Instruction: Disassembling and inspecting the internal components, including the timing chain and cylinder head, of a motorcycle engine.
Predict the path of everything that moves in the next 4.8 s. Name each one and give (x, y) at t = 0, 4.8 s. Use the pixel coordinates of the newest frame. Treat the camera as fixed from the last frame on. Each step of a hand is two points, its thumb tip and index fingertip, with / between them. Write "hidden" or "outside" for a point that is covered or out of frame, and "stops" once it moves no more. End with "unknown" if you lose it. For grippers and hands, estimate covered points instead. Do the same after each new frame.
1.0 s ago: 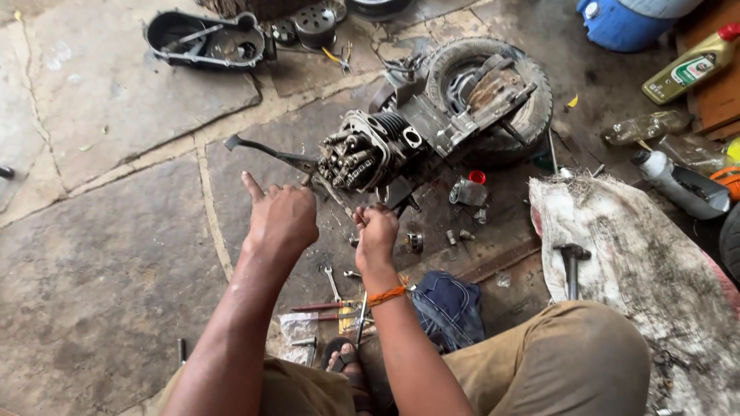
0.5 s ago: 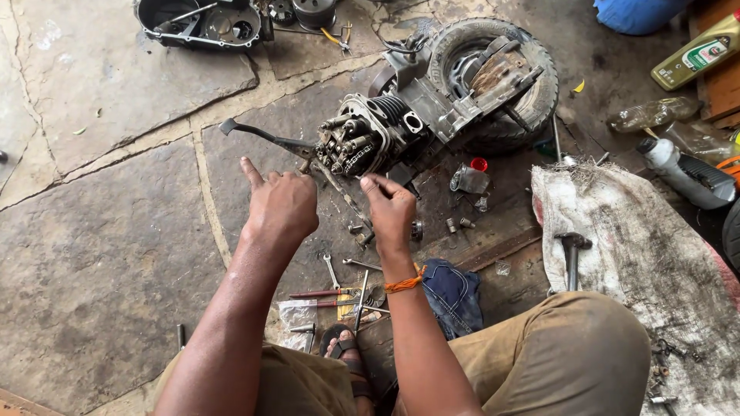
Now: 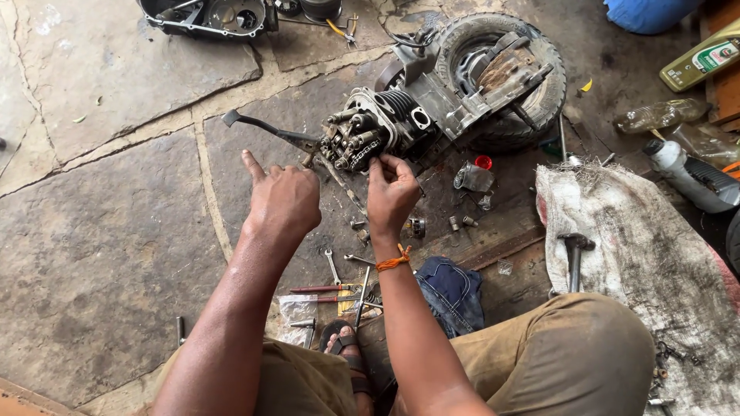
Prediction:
left hand: (298, 205)/(296, 196) (299, 340)/(292, 327)
right hand: (374, 158)/(378, 158) (682, 367)/(660, 356)

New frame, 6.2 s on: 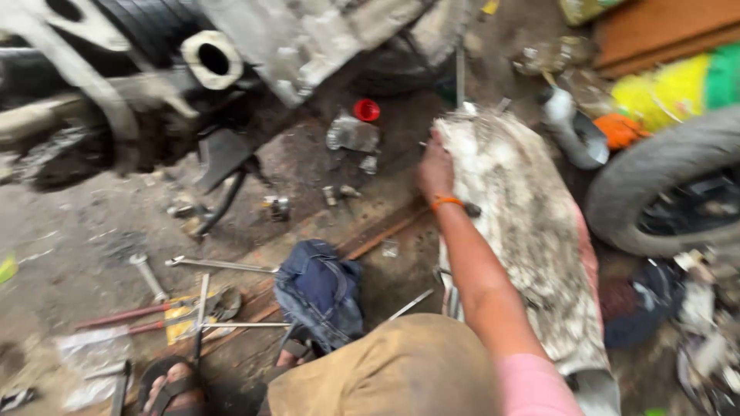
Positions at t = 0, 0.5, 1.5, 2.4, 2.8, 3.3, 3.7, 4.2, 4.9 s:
long T-handle socket wrench: hidden hidden (204, 389) (197, 387) (203, 379) (218, 353) (206, 347) (197, 374) (200, 366)
dirty white woven sack: (520, 225) (524, 250) outside stops
right hand: (427, 158)/(436, 135) (514, 165)/(503, 162) outside outside outside (332, 411)/outside outside outside outside

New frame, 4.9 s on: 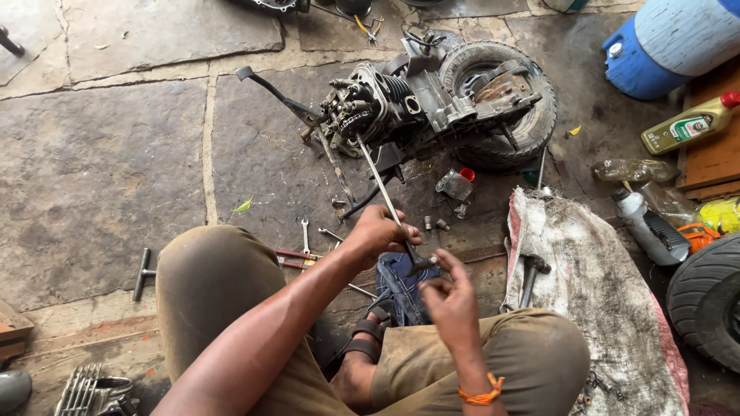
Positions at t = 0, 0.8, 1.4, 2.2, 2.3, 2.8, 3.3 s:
left hand: (409, 227)/(402, 216) (411, 217)/(409, 204) (417, 229)/(420, 219) (431, 230)/(420, 236) (426, 231)/(420, 230) (414, 231)/(413, 219) (413, 224)/(415, 220)
right hand: (426, 279)/(438, 253) (432, 270)/(430, 263) (436, 263)/(428, 272) (496, 267)/(482, 300) (495, 267)/(481, 300) (481, 267)/(466, 288) (441, 261)/(425, 273)

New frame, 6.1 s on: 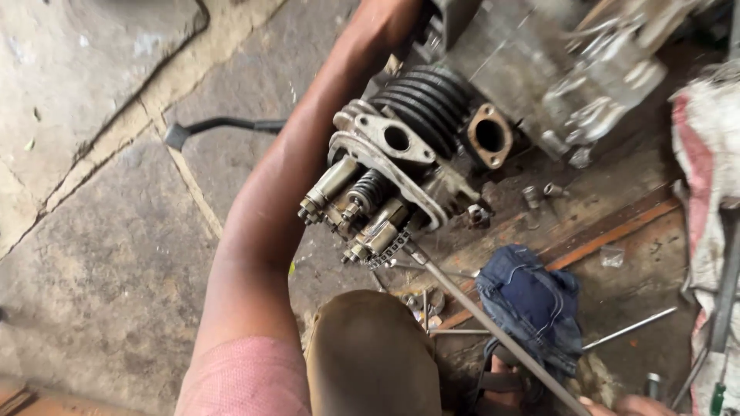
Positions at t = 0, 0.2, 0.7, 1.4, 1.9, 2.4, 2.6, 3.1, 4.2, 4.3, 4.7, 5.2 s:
long T-handle socket wrench: (497, 333) (498, 328) (481, 331) (457, 341) (515, 321) (508, 321) (501, 322) (497, 324) (491, 333) (500, 326) (506, 324) (513, 323)
left hand: outside/(422, 24) outside/(427, 19) outside/(414, 22) (407, 18)/(405, 23) outside/(431, 7) outside/(425, 12) outside/(427, 10) outside/(431, 1) (398, 28)/(396, 42) (399, 36)/(398, 52) outside/(432, 0) outside
right hand: (604, 406)/(611, 396) (563, 397)/(577, 385) (575, 396)/(591, 387) (563, 383)/(570, 373) (575, 387)/(586, 364) (572, 390)/(579, 366) (564, 392)/(572, 365) (556, 394)/(564, 368) (587, 387)/(578, 393) (589, 393)/(577, 395) (565, 397)/(573, 371) (566, 391)/(577, 363)

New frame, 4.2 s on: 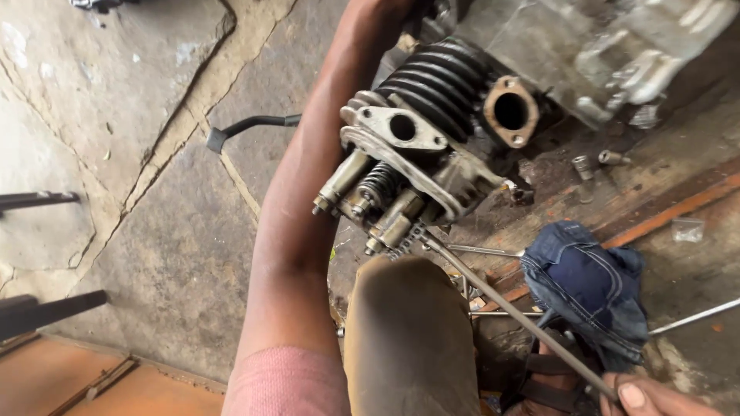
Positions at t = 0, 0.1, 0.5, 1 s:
left hand: (397, 1)/(397, 17) (399, 10)/(400, 27) outside outside
right hand: (628, 378)/(619, 383) (629, 385)/(616, 385) (587, 393)/(598, 367) (590, 387)/(603, 357)

